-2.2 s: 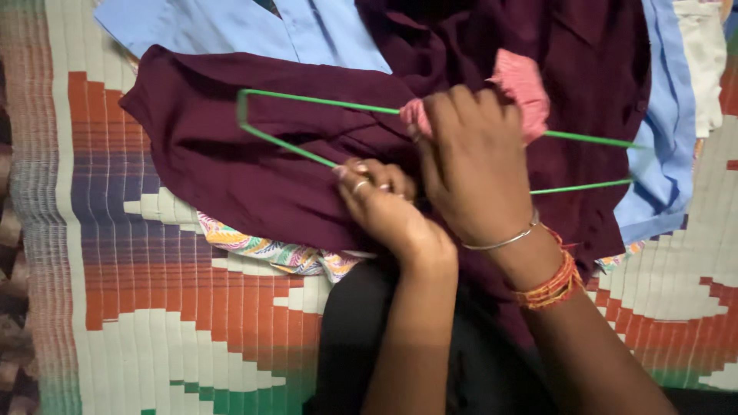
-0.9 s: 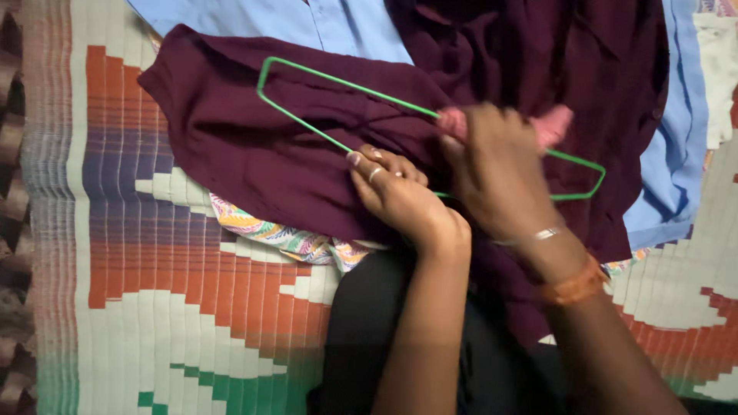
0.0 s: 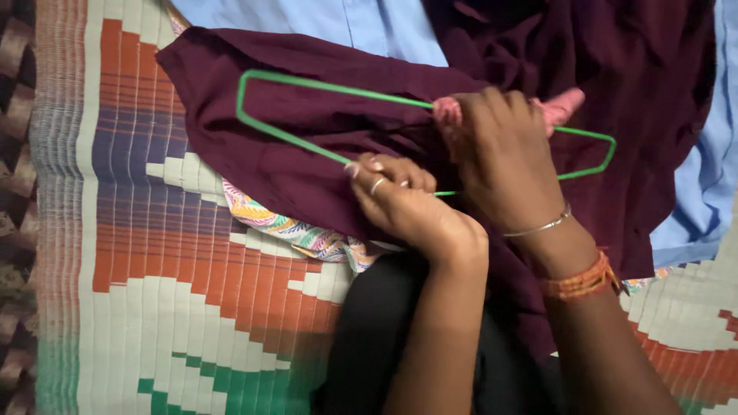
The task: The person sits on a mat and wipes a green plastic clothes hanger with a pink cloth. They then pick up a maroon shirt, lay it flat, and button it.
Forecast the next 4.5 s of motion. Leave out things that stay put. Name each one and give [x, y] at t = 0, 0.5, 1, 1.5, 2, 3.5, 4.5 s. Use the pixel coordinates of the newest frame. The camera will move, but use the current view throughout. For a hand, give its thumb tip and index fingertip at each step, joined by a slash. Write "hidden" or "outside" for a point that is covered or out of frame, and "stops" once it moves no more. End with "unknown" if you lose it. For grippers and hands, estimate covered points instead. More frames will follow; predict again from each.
green clothes hanger: [424, 136] [404, 141] [414, 144] [432, 128] [430, 134] [415, 128] [432, 127]
pink cloth: [507, 113] [561, 138] [543, 129] [486, 103] [573, 157] [569, 140] [611, 159]
left hand: [350, 163]/[389, 171] [336, 166]/[363, 162] [342, 164]/[372, 161] [360, 144]/[394, 150] [362, 145]/[395, 143] [358, 151]/[394, 154] [351, 149]/[387, 154]
right hand: [452, 131]/[458, 108] [519, 141]/[525, 134] [523, 145]/[523, 131] [441, 138]/[438, 96] [549, 153]/[548, 156] [542, 147]/[544, 137] [642, 152]/[632, 143]

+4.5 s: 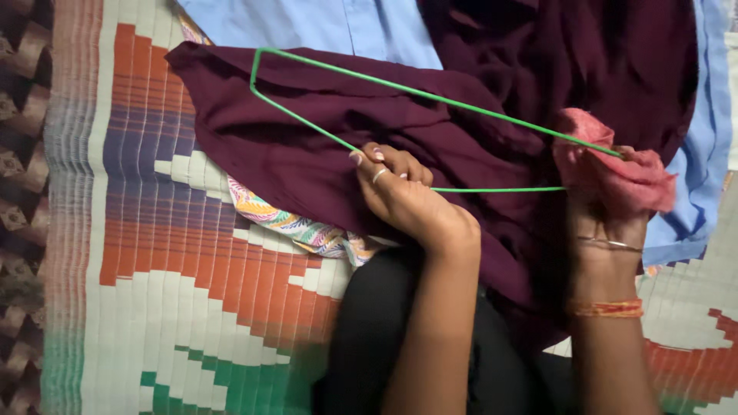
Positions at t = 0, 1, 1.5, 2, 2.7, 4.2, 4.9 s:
green clothes hanger: [432, 133] [538, 161] [562, 192] [539, 240] [516, 254] [537, 242] [540, 222]
pink cloth: [611, 167] [535, 190] [580, 225] [601, 243] [559, 248] [582, 241] [528, 267]
left hand: [355, 153]/[389, 158] [529, 243]/[436, 177] [560, 261]/[549, 221] [551, 319]/[570, 288] [550, 346]/[552, 320] [509, 292]/[500, 281] [499, 278]/[491, 267]
right hand: [642, 160]/[631, 151] [541, 190]/[525, 177] [584, 226]/[564, 216] [586, 240]/[575, 214] [604, 218]/[573, 204] [528, 258]/[560, 246] [569, 233]/[554, 222]

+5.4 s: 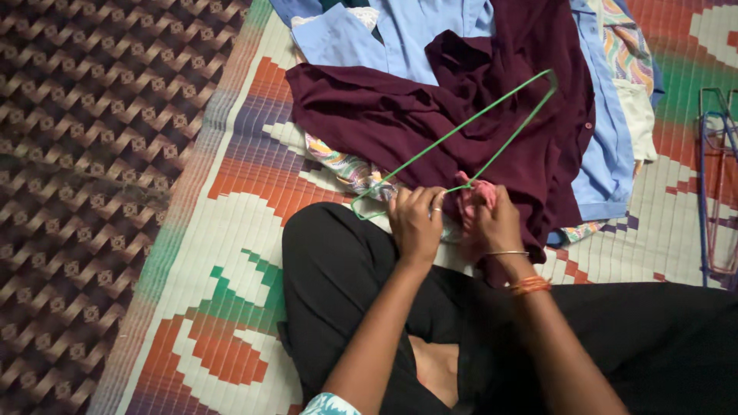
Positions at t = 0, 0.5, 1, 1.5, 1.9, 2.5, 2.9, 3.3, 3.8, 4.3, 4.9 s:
green clothes hanger: [459, 150] [446, 182] [438, 163] [455, 169] [463, 165] [462, 162] [474, 172] [510, 185] [552, 259] [537, 177] [488, 173]
pink cloth: [476, 205] [493, 185] [473, 222] [460, 223] [478, 199] [514, 213] [481, 202] [630, 206] [696, 232] stops
maroon shirt: [475, 118] [475, 118] [475, 118] [475, 118] [475, 118] [475, 118] [475, 118] [475, 118] [475, 118] [475, 118] [478, 156]
left hand: [440, 194]/[437, 192] [446, 192]/[442, 191] [441, 190]/[438, 190] [440, 192]/[439, 190] [442, 194]/[439, 194] [440, 188]/[437, 187] [438, 190]/[434, 189] [450, 189]/[445, 186] [494, 237]/[483, 229] [427, 162]/[421, 158] [435, 193]/[426, 175]
right hand: [479, 196]/[488, 195] [497, 193]/[488, 183] [491, 214]/[491, 201] [462, 219]/[465, 206] [485, 180]/[482, 180] [512, 199]/[506, 192] [465, 209]/[474, 191] [602, 202]/[609, 198] [556, 209]/[565, 198] [550, 206]/[577, 186] [520, 219]/[532, 232]

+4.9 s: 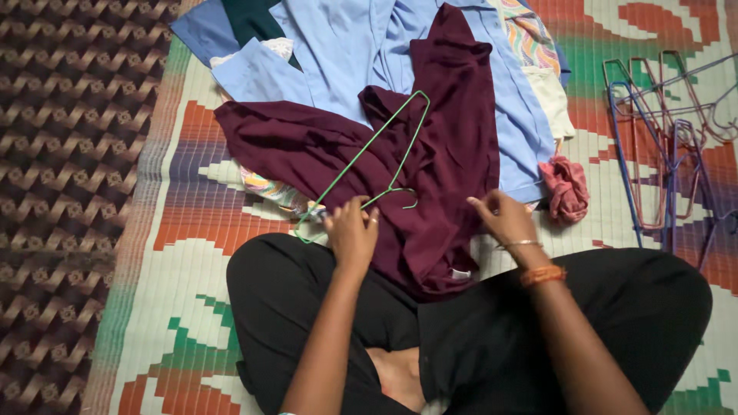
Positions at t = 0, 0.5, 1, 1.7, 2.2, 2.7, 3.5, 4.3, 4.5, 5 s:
green clothes hanger: [371, 168] [366, 162] [429, 223] [437, 182] [437, 182] [437, 182] [437, 182] [437, 182] [437, 182] hidden
maroon shirt: [404, 167] [397, 155] [476, 156] [402, 138] [467, 120] [487, 97] [415, 117] [397, 114] [396, 113] [409, 90]
left hand: [374, 208]/[362, 193] [370, 194]/[361, 187] [419, 222]/[399, 226] [379, 132]/[319, 112] [330, 95]/[263, 91] [324, 79]/[302, 59] [233, 29]/[244, 33] [398, 258]/[416, 207] [400, 223]/[406, 212] [334, 172]/[338, 154]
right hand: [458, 216]/[474, 226] [507, 190]/[505, 184] [568, 102]/[568, 89] [469, 215]/[473, 157] [650, 116]/[641, 108] [684, 45]/[701, 39] outside [476, 191]/[493, 132] [518, 183]/[546, 151] [615, 79]/[618, 92]

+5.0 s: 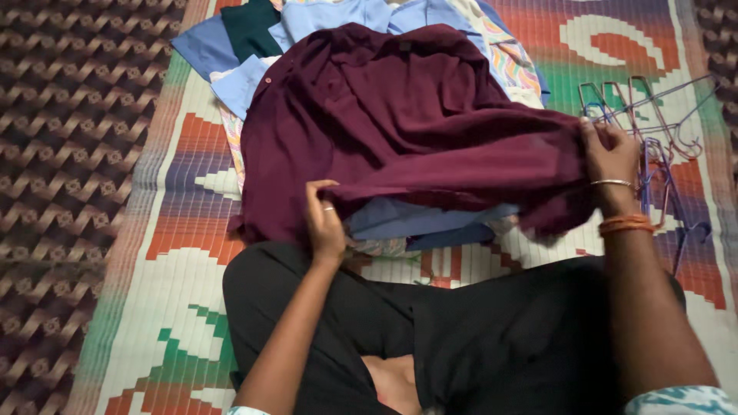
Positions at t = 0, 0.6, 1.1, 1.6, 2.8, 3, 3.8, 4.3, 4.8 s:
maroon shirt: [404, 133] [405, 170] [410, 169] [425, 172] [426, 173] [430, 174] [416, 170] stops
left hand: [329, 205]/[334, 187] [400, 240]/[390, 247] [272, 219]/[253, 224] [302, 210]/[301, 197] [350, 240]/[329, 226] [347, 231]/[337, 227] [435, 280]/[418, 254] [426, 295]/[424, 278] [412, 298]/[413, 287]
right hand: [589, 133]/[592, 146] [450, 249]/[452, 199] [423, 267]/[428, 229] [397, 234]/[410, 210] [435, 188]/[434, 191] [450, 181]/[453, 174] [520, 200]/[536, 201] [515, 200]/[541, 195] [565, 176]/[567, 183]

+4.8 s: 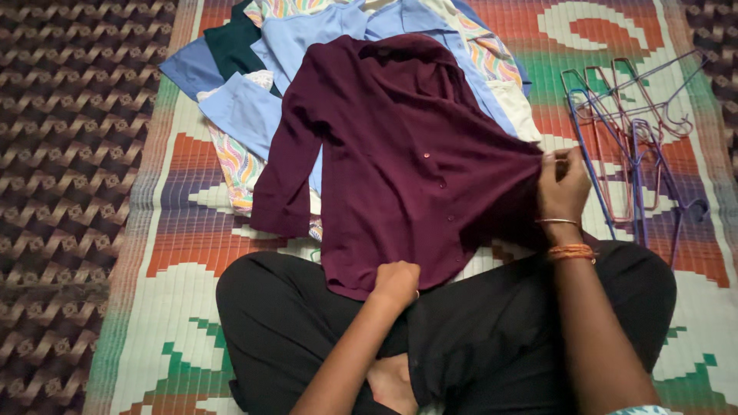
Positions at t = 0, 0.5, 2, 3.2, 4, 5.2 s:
maroon shirt: [404, 164] [412, 162] [404, 195] [395, 205] [399, 219] [395, 217]
left hand: [411, 290]/[410, 279] [424, 289]/[411, 274] [417, 198]/[411, 197] [424, 187]/[420, 190] [412, 231]/[416, 225] [396, 200]/[398, 199]
right hand: [547, 154]/[550, 160] [537, 182]/[563, 172] [457, 151]/[467, 156] [437, 196]/[444, 194] [446, 236]/[449, 232] [429, 204]/[427, 196]

